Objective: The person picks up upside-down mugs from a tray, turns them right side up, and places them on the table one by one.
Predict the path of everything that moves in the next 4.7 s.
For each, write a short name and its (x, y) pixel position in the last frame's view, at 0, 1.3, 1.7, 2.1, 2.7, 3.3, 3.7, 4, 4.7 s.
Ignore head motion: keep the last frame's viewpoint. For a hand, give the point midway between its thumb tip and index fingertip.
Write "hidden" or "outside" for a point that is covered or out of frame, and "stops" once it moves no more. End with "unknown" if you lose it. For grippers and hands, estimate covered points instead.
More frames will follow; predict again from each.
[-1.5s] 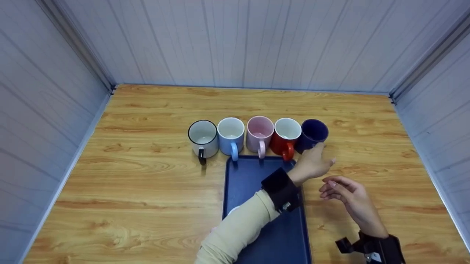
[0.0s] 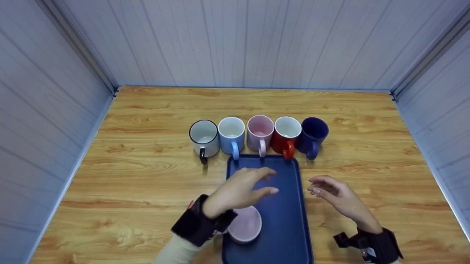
light pink mug: (245, 224) (245, 224) (245, 223) (246, 222) (247, 220) (246, 212) (243, 208) (245, 204) (252, 193)
left hand: (273, 181) (224, 228) (223, 227) (226, 228) (230, 229) (231, 219) (227, 215) (228, 211) (237, 201)
right hand: (310, 185) (311, 188) (311, 189) (311, 189) (309, 192) (306, 194) (300, 196) (298, 199) (287, 208)

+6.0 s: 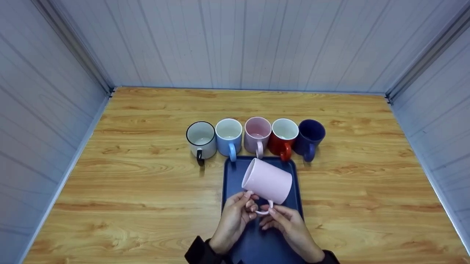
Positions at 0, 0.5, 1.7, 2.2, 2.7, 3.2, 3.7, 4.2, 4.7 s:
light pink mug: (267, 181) (269, 181) (275, 180) (297, 174) (327, 171) (337, 167) (343, 157) (337, 151) (336, 148)
left hand: (251, 193) (255, 196) (265, 198) (251, 190) (233, 187) (225, 187) (225, 191) stops
right hand: (262, 208) (266, 203) (279, 203) (301, 195) (331, 191) (344, 183) (349, 171) (344, 162) (343, 159)

